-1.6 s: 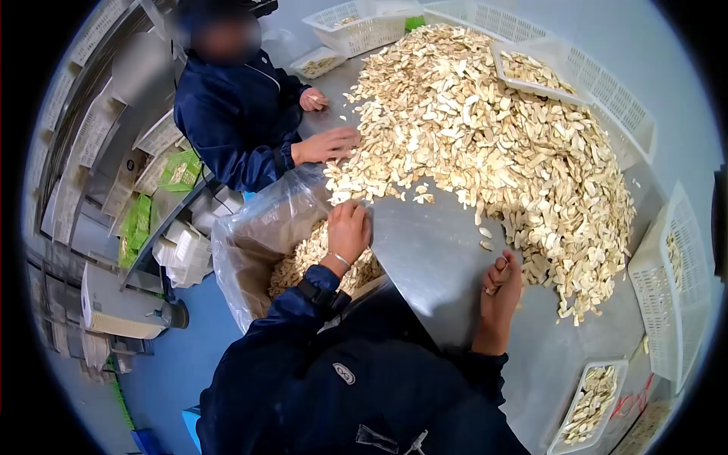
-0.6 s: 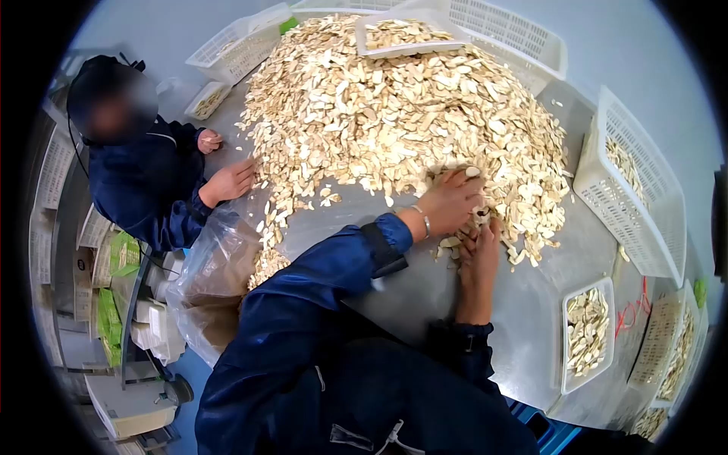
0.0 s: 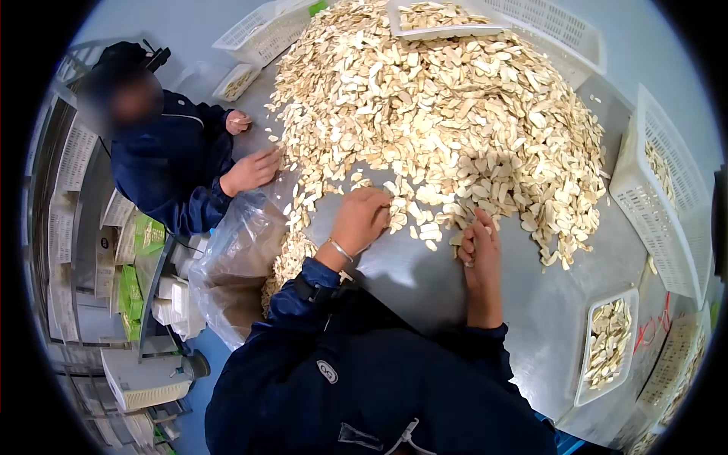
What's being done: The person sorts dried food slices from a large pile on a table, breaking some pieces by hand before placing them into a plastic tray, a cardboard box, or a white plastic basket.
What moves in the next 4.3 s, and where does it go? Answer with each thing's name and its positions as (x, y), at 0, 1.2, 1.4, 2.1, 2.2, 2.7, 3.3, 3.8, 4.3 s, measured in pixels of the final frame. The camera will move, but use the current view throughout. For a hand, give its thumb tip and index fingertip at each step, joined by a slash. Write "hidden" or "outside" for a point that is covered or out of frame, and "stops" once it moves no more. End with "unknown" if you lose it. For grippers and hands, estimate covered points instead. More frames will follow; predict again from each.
handful of dried slices: (468, 255) (464, 254) (462, 255) (460, 240) (465, 240) (457, 243) (457, 240) (445, 256) (477, 241)
left hand: (384, 211)/(387, 203) (431, 234)/(433, 218) (426, 228)/(428, 217) (426, 225)/(432, 215) (420, 221)/(427, 215) (430, 229)/(433, 215) (413, 211)/(422, 212) (427, 187)/(432, 180) (481, 192)/(487, 186)
right hand: (476, 224)/(476, 211) (468, 224)/(459, 217) (461, 227)/(455, 220) (442, 234)/(442, 232) (447, 231)/(448, 229) (445, 235)/(444, 229) (446, 231)/(437, 233) (449, 230)/(435, 230) (491, 223)/(478, 219)

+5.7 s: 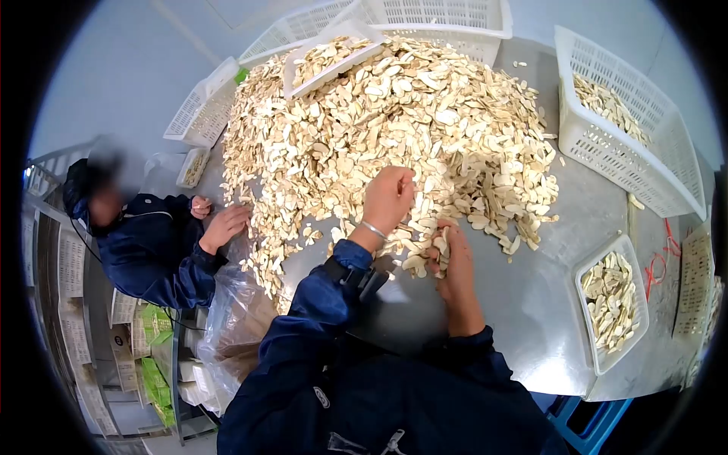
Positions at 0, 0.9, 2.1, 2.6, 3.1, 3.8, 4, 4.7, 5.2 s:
left hand: (411, 182)/(410, 178) (421, 203)/(425, 192) (380, 210)/(377, 214) (403, 241)/(405, 235) (399, 246)/(398, 243) (398, 231)/(394, 232) (390, 236)/(390, 235) (358, 228)/(364, 223) (370, 232)/(375, 227)
right hand: (453, 228)/(441, 223) (445, 230)/(435, 233) (442, 230)/(434, 233) (443, 230)/(434, 233) (443, 231)/(432, 234) (446, 229)/(437, 234) (441, 230)/(434, 235) (436, 233)/(426, 236) (438, 232)/(428, 236)

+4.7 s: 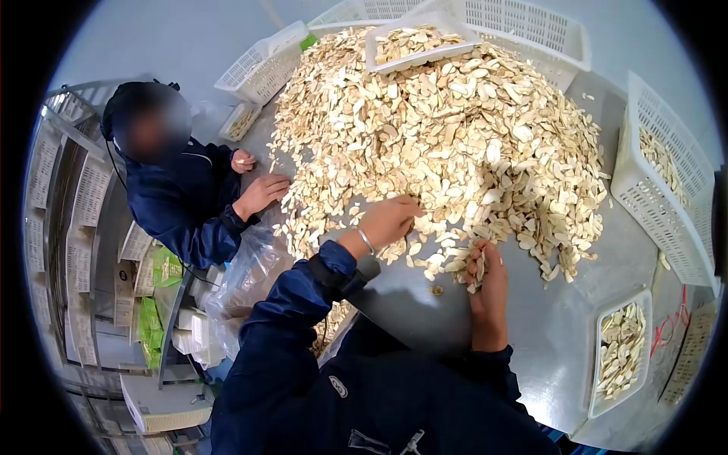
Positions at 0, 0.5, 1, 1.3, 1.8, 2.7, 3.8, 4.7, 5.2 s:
handful of dried slices: (478, 267) (478, 268) (471, 270) (470, 270) (465, 271) (452, 267) hidden hidden (416, 273)
left hand: (412, 220)/(420, 216) (424, 228)/(431, 223) (415, 233)/(422, 229) (368, 238)/(364, 236) (379, 248)/(382, 243) (398, 258)/(391, 249) (426, 255)/(424, 258) (401, 263)/(407, 261) (386, 257)/(390, 250)
right hand: (490, 244)/(480, 244) (492, 244)/(481, 244) (483, 245)/(471, 245) (482, 245)/(470, 246) (475, 246)/(465, 247) (436, 261)/(432, 259) (438, 276)/(435, 271) (410, 285)/(409, 272) (396, 271)/(397, 279)

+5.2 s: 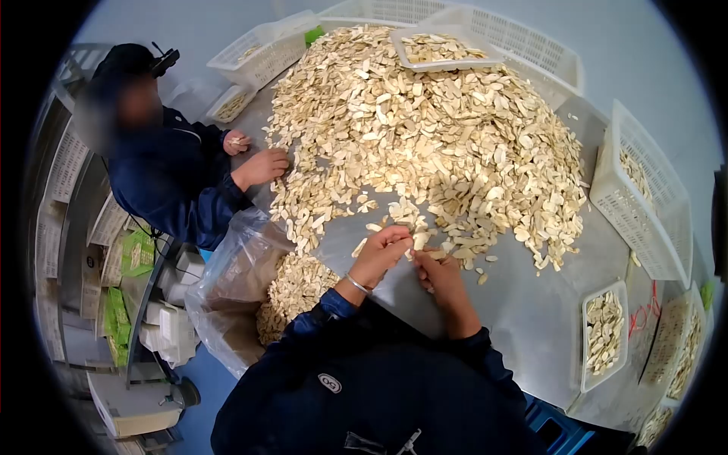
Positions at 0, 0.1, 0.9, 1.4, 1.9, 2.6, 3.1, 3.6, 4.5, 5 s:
handful of dried slices: (435, 256) (432, 258) (430, 269) (453, 266) (477, 268) (571, 301) hidden hidden hidden hidden
left hand: (408, 240)/(410, 235) (413, 239)/(415, 233) (401, 212)/(413, 208) (407, 222)/(412, 211) (431, 233)/(429, 222) (429, 247)/(432, 236) (399, 237)/(402, 226) (380, 226)/(382, 216) (406, 210)/(402, 199) (400, 220)/(395, 205)
right hand: (417, 254)/(416, 262) (416, 257)/(414, 263) (435, 244)/(419, 248) (456, 241)/(446, 246) (484, 241)/(476, 244) (589, 283)/(577, 278) (636, 360)/(637, 352) (593, 284)/(594, 276) (457, 237)/(452, 234) (449, 241)/(444, 237)

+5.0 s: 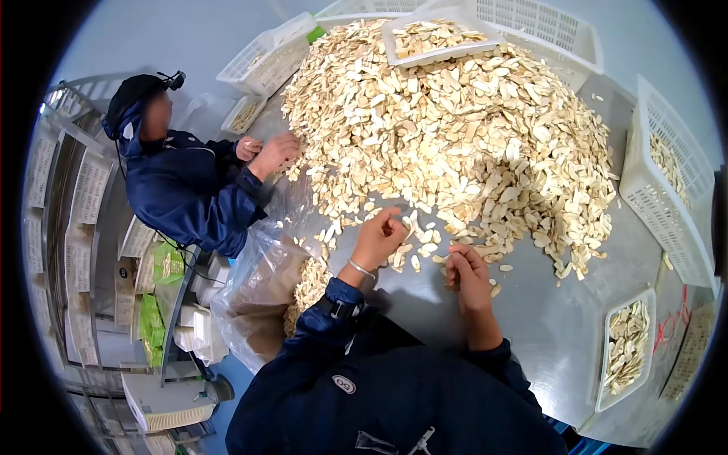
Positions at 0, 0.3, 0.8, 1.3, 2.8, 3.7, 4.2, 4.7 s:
left hand: (404, 230)/(400, 214) (406, 236)/(403, 220) (402, 236)/(400, 225) (389, 228)/(387, 222) (403, 233)/(404, 219) (407, 232)/(404, 229) (412, 241)/(413, 239) (398, 263)/(395, 250)
right hand: (455, 253)/(450, 249) (452, 255)/(447, 252) (450, 256)/(446, 252) (447, 258)/(442, 254) (447, 258)/(439, 255) (443, 261)/(436, 258) (445, 254)/(435, 251) (440, 262)/(433, 263)

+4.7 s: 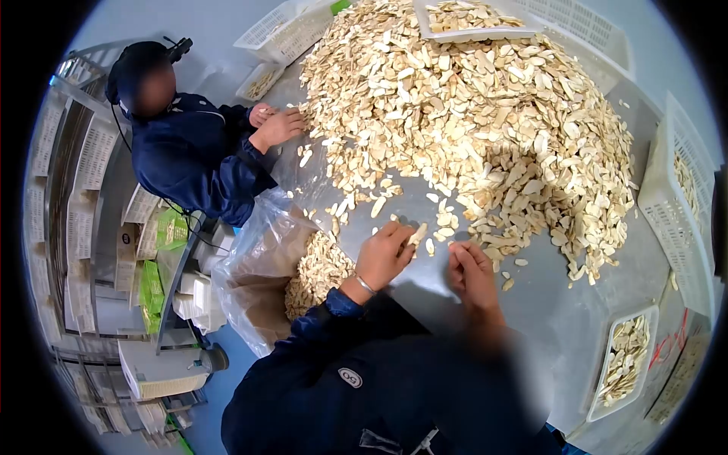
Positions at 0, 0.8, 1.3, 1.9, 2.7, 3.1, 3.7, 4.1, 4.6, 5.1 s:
long pale dried slice: (417, 235) (439, 247) (442, 251) (426, 264) hidden hidden hidden hidden hidden hidden
oval dried slice: hidden hidden hidden hidden hidden hidden hidden hidden (408, 215) (439, 235)
left hand: (413, 245)/(411, 232) (430, 255)/(437, 238) (434, 258)/(440, 243) (419, 275)/(427, 259) (395, 245)/(397, 233) (397, 242)/(402, 233) (415, 248)/(417, 243) (373, 209)/(372, 205) (402, 224)/(403, 217) (421, 245)/(424, 240)
right hand: (458, 248)/(450, 249) (448, 252)/(445, 249) (443, 255)/(446, 256) (426, 270)/(431, 270) (433, 265)/(435, 257) (440, 260)/(440, 250) (443, 252)/(433, 252) (445, 257)/(437, 255) (448, 254)/(439, 252) (455, 250)/(444, 254)

